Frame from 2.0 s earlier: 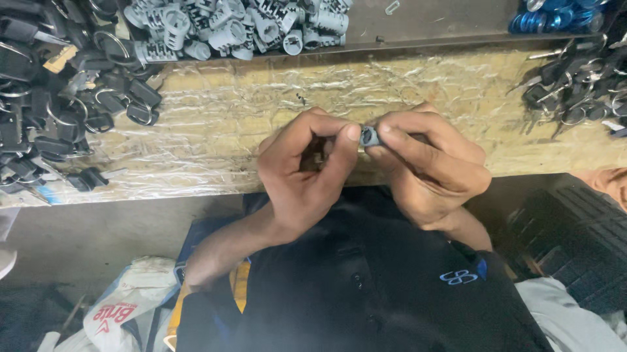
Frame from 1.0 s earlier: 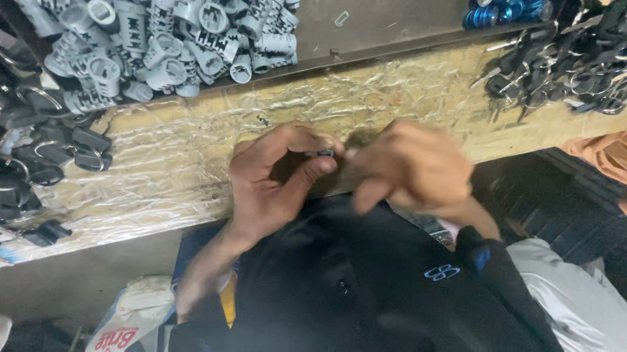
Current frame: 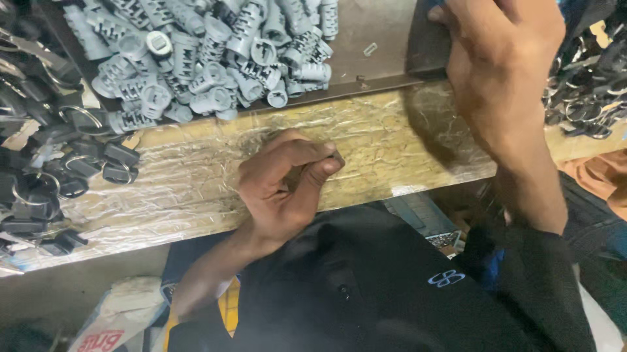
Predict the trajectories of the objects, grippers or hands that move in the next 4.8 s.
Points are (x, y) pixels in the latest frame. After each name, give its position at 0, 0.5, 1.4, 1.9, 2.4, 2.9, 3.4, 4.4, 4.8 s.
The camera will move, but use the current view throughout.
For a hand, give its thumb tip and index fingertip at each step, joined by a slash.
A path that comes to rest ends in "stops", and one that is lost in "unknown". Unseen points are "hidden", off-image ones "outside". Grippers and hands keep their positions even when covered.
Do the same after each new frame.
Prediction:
gray lock cylinder: (335, 155) (359, 166) (369, 182) (374, 190) (335, 168) (329, 166) (350, 180) hidden hidden
blue lock cap: hidden (386, 112) (379, 198) (387, 191) (343, 169) (338, 166) (361, 180) (340, 150) (354, 145)
pair of black-headed keys on a ring: hidden hidden hidden hidden hidden (482, 102) (385, 182) (356, 156) (373, 150)
left hand: (333, 156)/(329, 149) (356, 172)/(353, 163) (381, 205)/(371, 200) (412, 189)/(414, 180) (338, 166)/(349, 156) (344, 170)/(341, 157) (363, 187)/(367, 171) (339, 153)/(343, 139) (366, 139)/(370, 125)
right hand: (458, 27)/(454, 15) (381, 118)/(399, 130) (379, 199)/(394, 187) (367, 197)/(384, 195) (514, 101)/(531, 97) (476, 119)/(496, 117) (399, 177)/(419, 156) (364, 153)/(372, 139) (380, 144)/(384, 121)

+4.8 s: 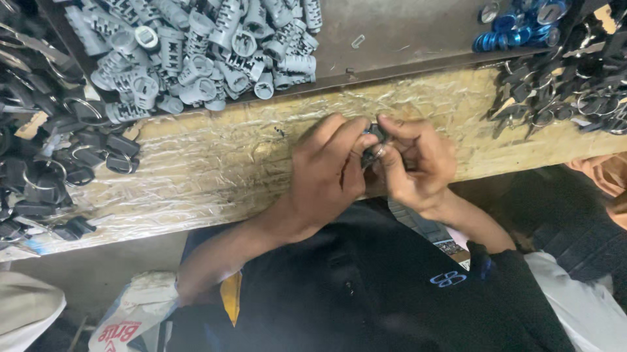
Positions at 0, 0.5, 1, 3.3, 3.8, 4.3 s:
blue lock cap: (355, 142) (372, 135) (369, 135) stops
pair of black-headed keys on a ring: (374, 146) (392, 126) stops
left hand: (365, 135)/(369, 120) (356, 161)/(377, 142) (341, 145)/(342, 135) (333, 139)/(333, 136) (335, 138)/(334, 136) (328, 134)/(328, 141)
right hand: (383, 140)/(386, 117) outside outside unknown

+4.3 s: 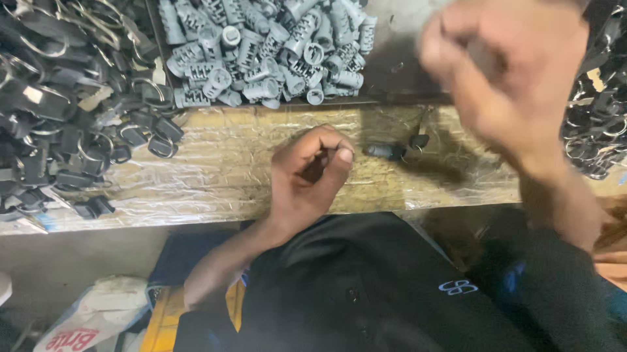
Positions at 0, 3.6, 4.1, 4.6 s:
left hand: (351, 149)/(349, 156) (372, 149)/(368, 145) (371, 147)/(368, 142) (360, 143)/(356, 143)

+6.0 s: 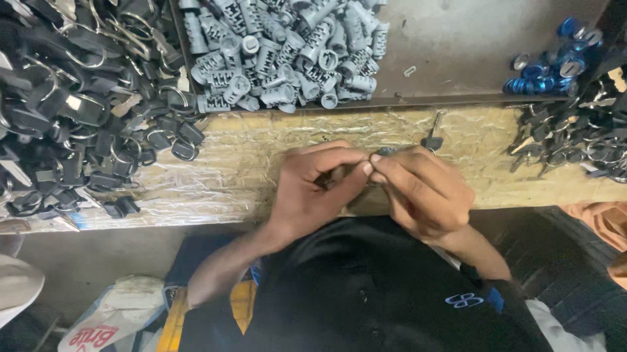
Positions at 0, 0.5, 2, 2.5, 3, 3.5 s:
gray lock cylinder: hidden hidden (404, 171) (387, 175) (376, 189) (359, 171)
tiny metal lock part: (370, 160) hidden (394, 165) hidden hidden hidden
left hand: (365, 169)/(371, 164) (357, 157)/(356, 164) (383, 165)/(390, 170) (377, 171)/(369, 177) (385, 181)/(382, 173) (354, 167)/(359, 157)
right hand: (382, 169)/(384, 153) outside (415, 165)/(402, 152) (413, 171)/(395, 158) (389, 188)/(385, 166) (524, 77)/(530, 63)

